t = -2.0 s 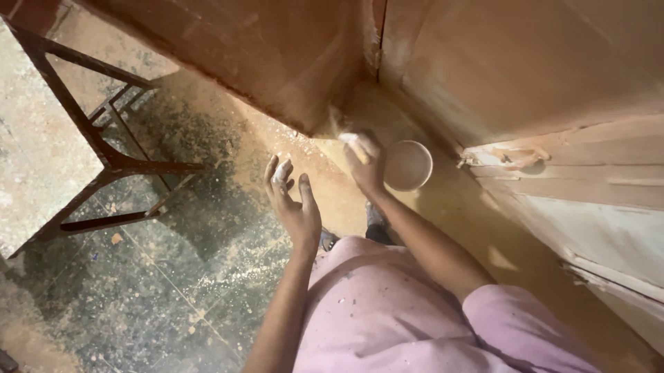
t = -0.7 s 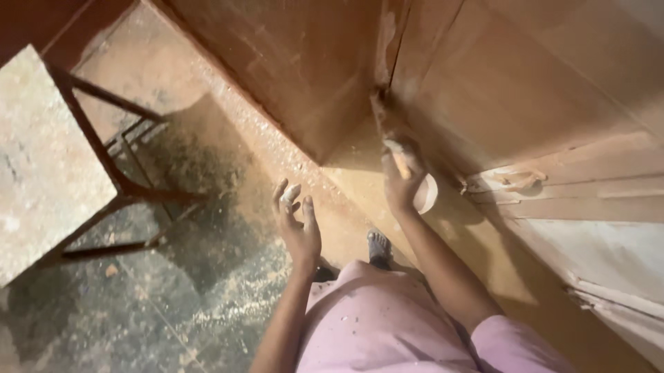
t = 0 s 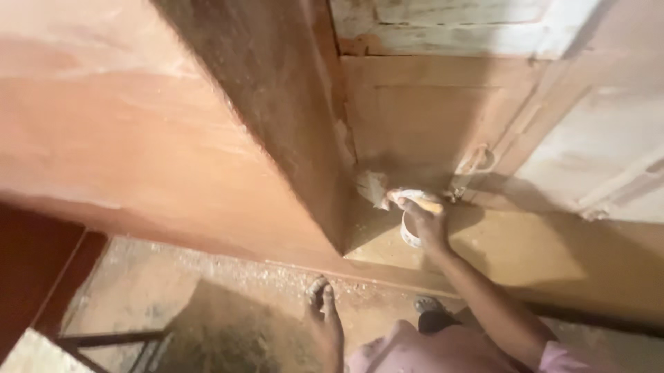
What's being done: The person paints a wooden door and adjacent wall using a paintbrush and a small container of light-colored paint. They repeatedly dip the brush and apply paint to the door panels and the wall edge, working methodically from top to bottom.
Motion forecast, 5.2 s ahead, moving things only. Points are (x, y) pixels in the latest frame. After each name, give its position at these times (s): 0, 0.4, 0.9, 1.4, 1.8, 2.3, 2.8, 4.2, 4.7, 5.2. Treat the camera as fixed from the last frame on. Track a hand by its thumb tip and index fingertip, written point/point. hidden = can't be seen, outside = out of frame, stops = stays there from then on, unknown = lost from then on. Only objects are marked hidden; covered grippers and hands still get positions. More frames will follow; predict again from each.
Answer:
wide paintbrush with wooden handle: (392, 195) (452, 174) (494, 165) (506, 143) (493, 108) (389, 119) (539, 112) (441, 124) (490, 124) (399, 137)
left hand: (328, 290)/(325, 282) (354, 273)/(355, 267) (414, 250)/(413, 241) (443, 194)/(433, 172) (401, 177)/(393, 151) (368, 189)/(359, 160) (417, 175)/(407, 147) (399, 187)/(389, 162) (383, 195)/(369, 168) (382, 207)/(373, 181)
right hand: (403, 203)/(402, 199) (486, 193)/(490, 183) (541, 183)/(532, 168) (559, 171)/(556, 156) (521, 161)/(533, 154) (404, 142)/(413, 135) (509, 125)/(529, 118) (432, 156)/(446, 145) (457, 160)/(464, 151) (397, 182)/(400, 161)

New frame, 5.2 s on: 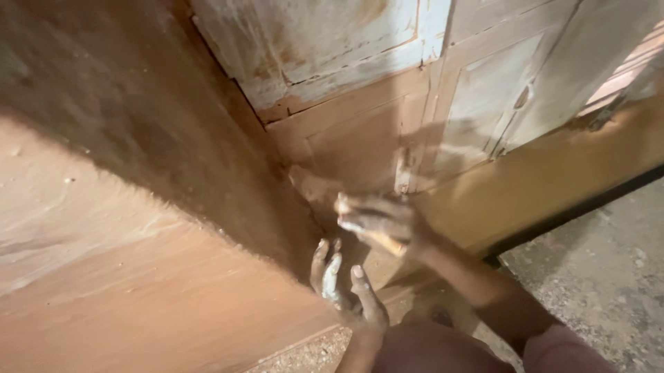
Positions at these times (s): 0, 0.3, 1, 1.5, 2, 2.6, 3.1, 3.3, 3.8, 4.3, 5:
wide paintbrush with wooden handle: (336, 203) (312, 153) (271, 142) (299, 190) (230, 114) (274, 127) (318, 235) (308, 212) (310, 252) (314, 236) (357, 217)
left hand: (353, 268)/(336, 253) (353, 272)/(333, 259) (348, 275)/(328, 262) (348, 270)/(327, 256) (348, 274)/(324, 258) (346, 285)/(322, 271) (340, 292)/(321, 275) (337, 298)/(319, 282) (328, 310)/(311, 287) (390, 328)/(349, 309) (395, 280)/(398, 272)
right hand: (354, 238)/(347, 222) (338, 206)/(332, 202) (307, 191)/(298, 181) (320, 218)/(312, 200) (266, 168)/(256, 147) (313, 198)/(305, 182) (334, 260)/(325, 247) (322, 238)/(322, 228) (325, 279)/(313, 257) (334, 268)/(322, 255) (370, 244)/(368, 233)

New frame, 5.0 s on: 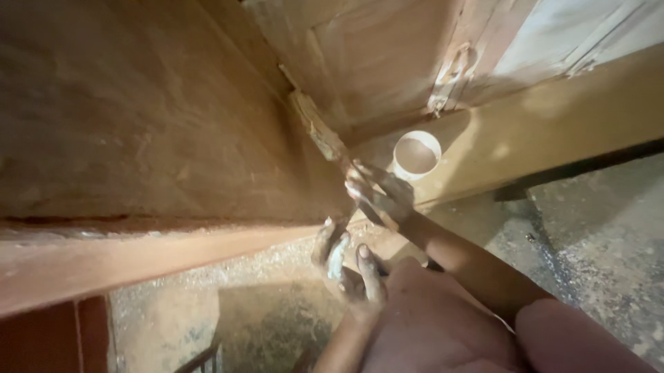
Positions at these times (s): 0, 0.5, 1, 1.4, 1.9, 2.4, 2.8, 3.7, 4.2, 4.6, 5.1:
wide paintbrush with wooden handle: (341, 156) (355, 171) (366, 162) (437, 153) (492, 145) (551, 151) (565, 124) (625, 92) outside outside (569, 78)
small white paint cup: (416, 155) (416, 155) (416, 155) (416, 155) (403, 154) (397, 161) (403, 153) (462, 117) (510, 104) (522, 104) (522, 104)
left hand: (362, 247)/(361, 244) (383, 238)/(368, 219) (381, 241)/(368, 219) (381, 214)/(373, 197) (392, 179)/(391, 171) (395, 170)/(394, 184) (405, 168)/(400, 172) (447, 125)/(447, 139) (488, 110)/(469, 125) (493, 113)/(486, 116) (480, 125)/(475, 125)
right hand: (356, 188)/(351, 177) (359, 181)/(353, 171) (373, 180)/(371, 167) (444, 156)/(446, 150) (510, 144)/(511, 136) (573, 152)/(573, 145) (584, 125)/(585, 120) (654, 91)/(646, 90) outside outside (570, 80)/(574, 72)

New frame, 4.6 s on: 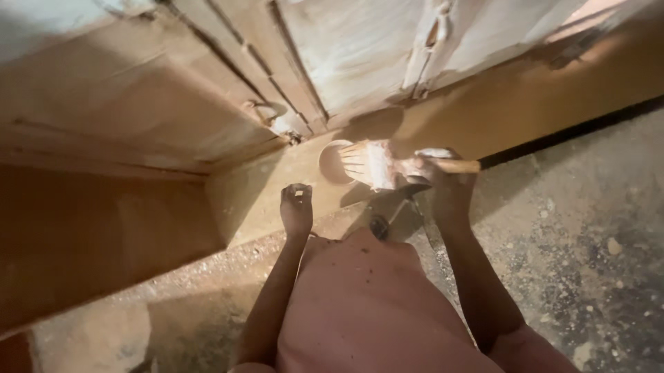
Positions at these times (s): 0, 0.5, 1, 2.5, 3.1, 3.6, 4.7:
wide paintbrush with wooden handle: (392, 166) (327, 176) (322, 175) (369, 189) (377, 196) (384, 186) (224, 134)
left hand: (308, 187)/(305, 189) (283, 207)/(282, 206) (277, 211)/(277, 209) (275, 217)/(280, 216) (265, 227)/(267, 224) (197, 219)/(194, 207) (99, 194)/(91, 174)
right hand: (422, 159)/(427, 148) (326, 178)/(331, 169) (317, 173)/(330, 174) (395, 196)/(397, 191) (406, 202)/(403, 195) (400, 205)/(401, 194) (270, 182)/(284, 160)

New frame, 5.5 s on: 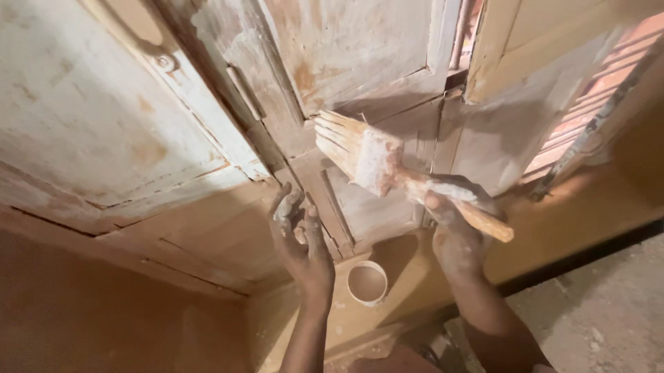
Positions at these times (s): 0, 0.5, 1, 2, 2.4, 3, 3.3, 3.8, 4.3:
wide paintbrush with wooden handle: (394, 171) (371, 196) (451, 150) (408, 166) (417, 168) (323, 236) (373, 221) (297, 268) (322, 267)
left hand: (310, 209)/(298, 193) (316, 217)/(305, 203) (293, 222)/(281, 204) (314, 224)/(305, 208) (317, 222)/(305, 206) (298, 245)/(286, 228) (272, 265)/(265, 247) (259, 281)/(249, 266) (276, 279)/(266, 263)
right hand: (434, 200)/(445, 184) (386, 218)/(394, 207) (447, 173)/(463, 163) (402, 189)/(412, 179) (419, 212)/(430, 201) (346, 270)/(349, 261) (352, 261)/(359, 252) (304, 315)/(299, 309) (333, 302)/(329, 287)

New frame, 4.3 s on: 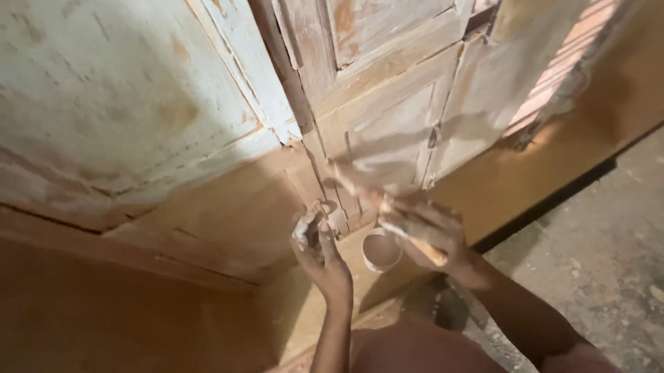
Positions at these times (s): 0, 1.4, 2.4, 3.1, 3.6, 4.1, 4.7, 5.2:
wide paintbrush with wooden handle: (376, 199) (448, 138) (527, 74) (528, 90) (533, 123) (510, 121) (530, 85) (501, 134)
left hand: (323, 224)/(308, 211) (382, 188)/(369, 179) (391, 184)/(383, 176) (403, 179)/(395, 172) (421, 175)/(411, 170) (422, 178)/(413, 173) (430, 178)/(415, 172) (428, 192)/(418, 187)
right hand: (390, 232)/(387, 216) (457, 169)/(464, 159) (524, 115)/(534, 102) (531, 121)/(538, 110) (537, 140)/(539, 130) (520, 145)/(523, 132) (535, 121)/(548, 106) (511, 155)/(516, 143)

